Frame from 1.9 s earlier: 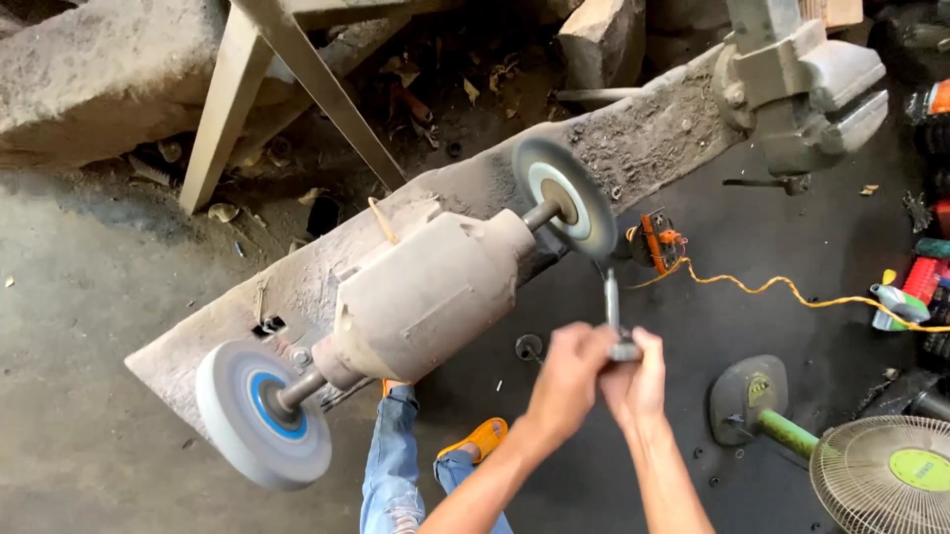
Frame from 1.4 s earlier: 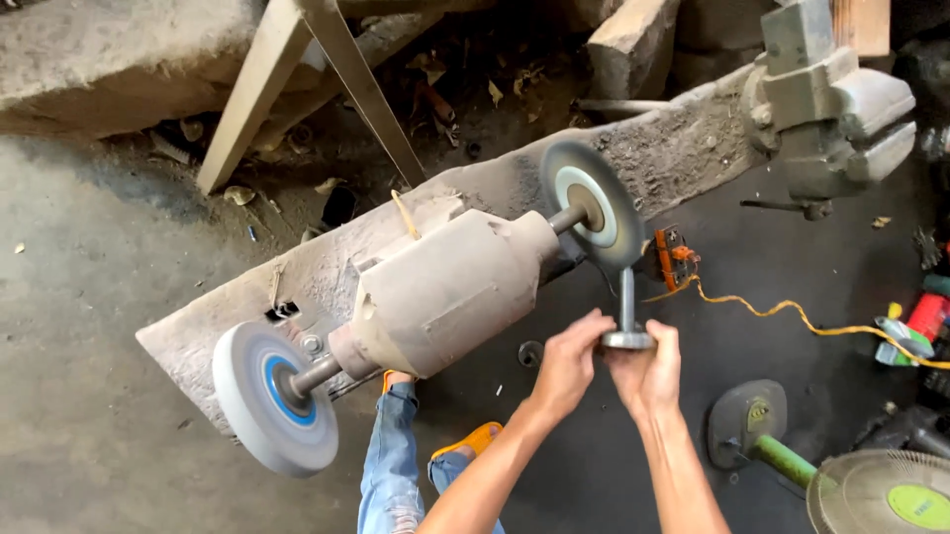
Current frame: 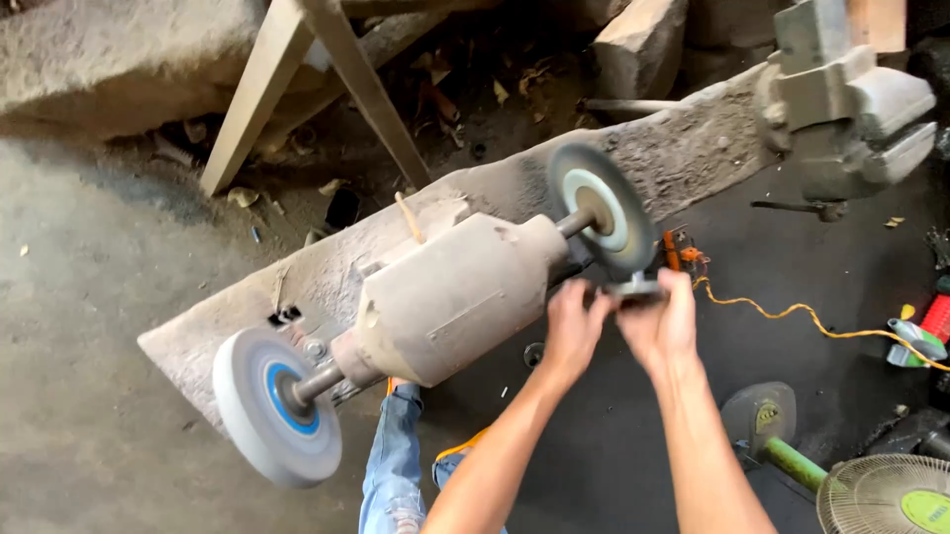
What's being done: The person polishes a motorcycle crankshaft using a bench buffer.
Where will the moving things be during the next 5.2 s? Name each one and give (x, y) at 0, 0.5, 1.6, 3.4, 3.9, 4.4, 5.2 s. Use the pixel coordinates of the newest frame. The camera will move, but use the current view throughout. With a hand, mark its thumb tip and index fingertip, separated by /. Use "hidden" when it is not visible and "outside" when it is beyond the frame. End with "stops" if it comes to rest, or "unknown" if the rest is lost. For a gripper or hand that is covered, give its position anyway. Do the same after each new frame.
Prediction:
crankshaft half with shorter shaft: (635, 288) (646, 358) (628, 344) hidden (624, 279) (632, 274) (623, 277)
left hand: (611, 299)/(597, 295) (613, 376)/(629, 361) (612, 370)/(615, 338) unknown
right hand: (666, 276)/(636, 265) (674, 351)/(639, 346) (655, 335)/(630, 335) unknown

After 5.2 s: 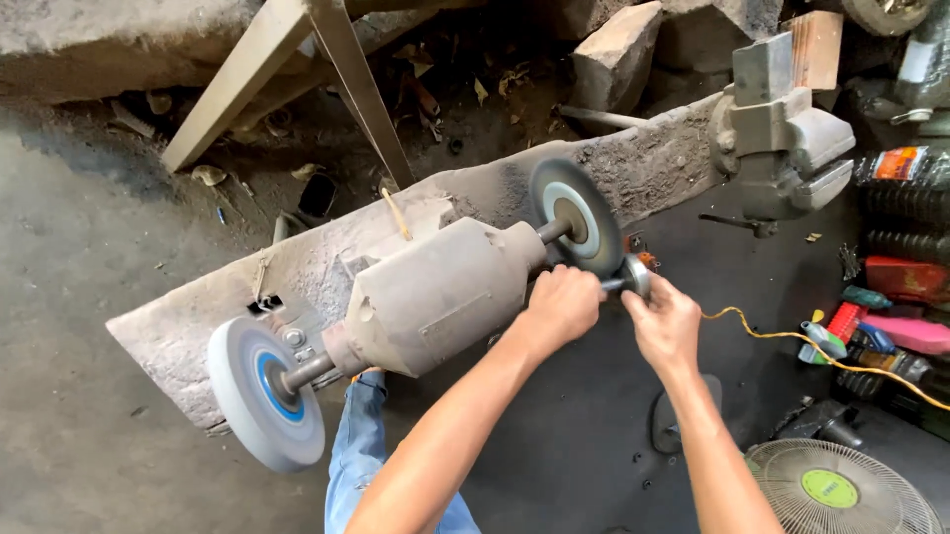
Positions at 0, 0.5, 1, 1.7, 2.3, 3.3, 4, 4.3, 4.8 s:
crankshaft half with shorter shaft: (629, 277) (633, 274) (638, 296) (602, 331) (614, 310) (602, 286) (602, 288) (617, 337) (635, 299)
left hand: (594, 301)/(588, 302) (592, 292)/(586, 284) (604, 303)/(598, 307) (578, 330)/(580, 318) (593, 318)/(589, 302) (586, 305)/(590, 312) (585, 302)/(586, 305) (586, 338)/(590, 315) (589, 301)/(605, 304)
right hand: (632, 289)/(643, 262) (641, 296)/(643, 288) (638, 313)/(640, 310) (601, 334)/(587, 355) (603, 329)/(607, 339) (591, 302)/(588, 313) (602, 318)/(603, 319) (610, 359)/(610, 327) (605, 307)/(620, 284)

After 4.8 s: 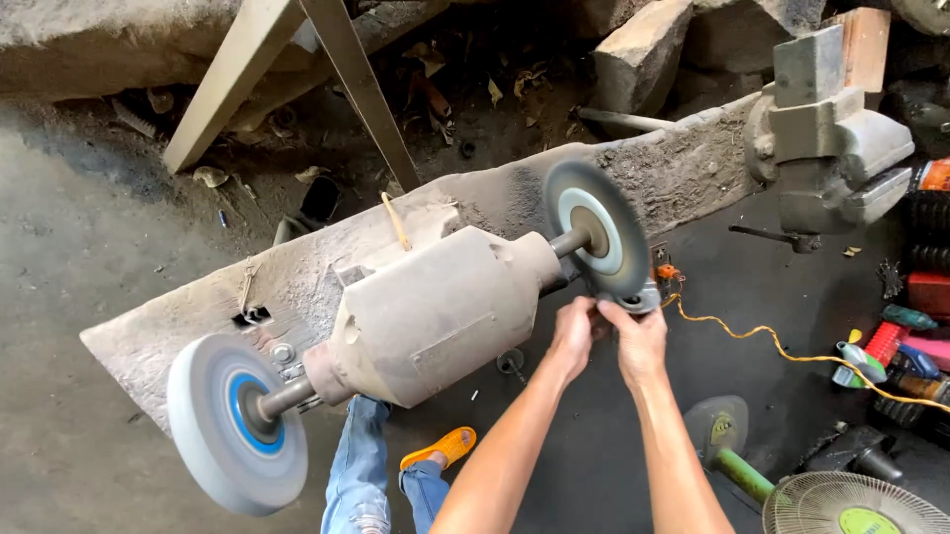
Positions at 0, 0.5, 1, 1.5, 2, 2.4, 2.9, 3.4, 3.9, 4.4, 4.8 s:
crankshaft half with shorter shaft: (635, 300) (614, 302) (628, 310) (613, 309) (627, 322) (593, 306) (618, 316) (596, 307) (592, 320) (574, 310) (574, 363)
left hand: (588, 298)/(604, 303) (579, 312)/(599, 312) (586, 315)/(605, 319) (572, 300)/(587, 296) (592, 312)/(609, 299) (581, 308)/(590, 304) (600, 329)/(600, 301) (597, 337)/(592, 306) (578, 340)/(577, 316) (554, 290)/(569, 294) (540, 327)/(561, 374)
right hand: (602, 305)/(621, 282) (592, 314)/(605, 291) (628, 333)/(628, 302) (588, 313)/(591, 303) (630, 338)/(624, 308) (628, 298)/(600, 283) (646, 326)/(619, 297) (607, 320)/(602, 292) (627, 321)/(598, 306) (613, 288)/(580, 275) (577, 372)/(559, 360)

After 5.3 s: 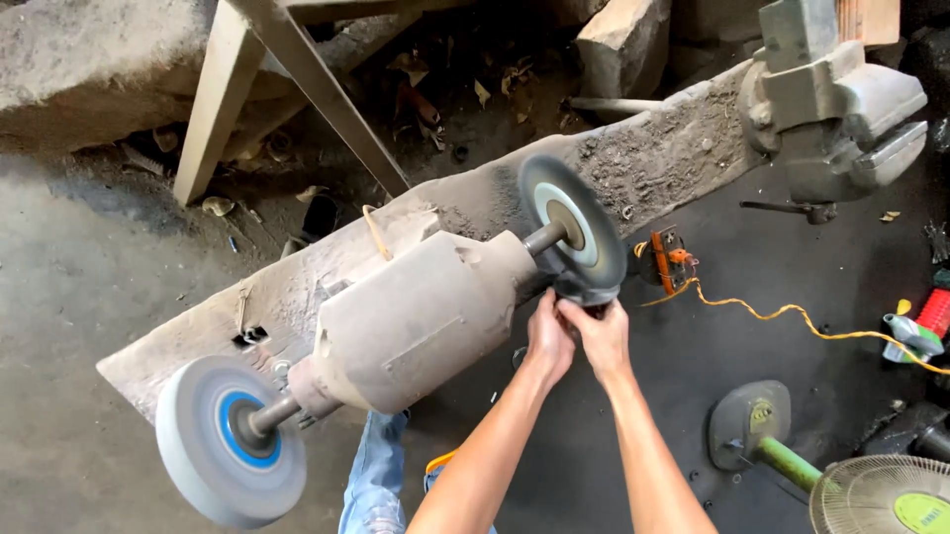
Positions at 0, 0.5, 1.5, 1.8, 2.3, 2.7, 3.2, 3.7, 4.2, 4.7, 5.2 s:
crankshaft half with shorter shaft: (588, 294) (583, 306) (548, 293) (498, 351) (447, 357) (511, 410) (411, 495) outside outside outside outside
crankshaft half with longer shaft: (520, 357) (520, 357) (520, 357) (520, 357) (520, 357) (555, 379) (452, 531) outside outside outside outside
left hand: (552, 291)/(574, 290) (550, 284)/(582, 287) (521, 299)/(541, 296) (481, 340)/(490, 340) (435, 344)/(436, 352) (502, 398)/(501, 396) (407, 488)/(415, 487) outside outside outside outside
right hand: (565, 304)/(573, 293) (589, 331)/(578, 303) (561, 311)/(573, 293) (410, 345)/(406, 327) (574, 413)/(574, 394) (584, 404)/(587, 396) outside outside outside outside outside

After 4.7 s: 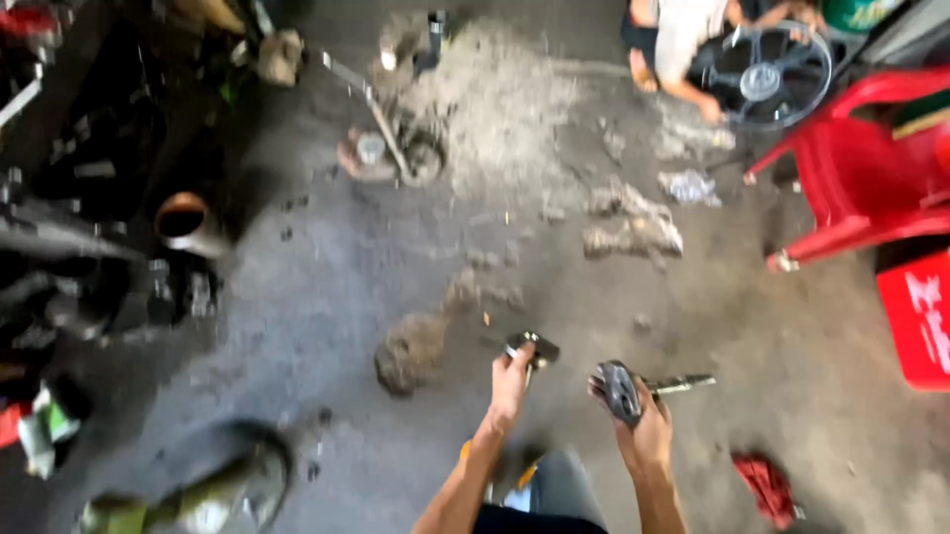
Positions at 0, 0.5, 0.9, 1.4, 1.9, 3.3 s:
crankshaft half with shorter shaft: (531, 350) (532, 199) (484, 100) outside outside outside
crankshaft half with longer shaft: (623, 392) (606, 235) (551, 129) (566, 17) outside outside
left hand: (529, 346)/(537, 352) (528, 194)/(535, 204) (479, 91)/(486, 99) outside outside outside
right hand: (646, 388)/(626, 371) (625, 197)/(614, 195) (559, 58)/(556, 67) outside outside outside

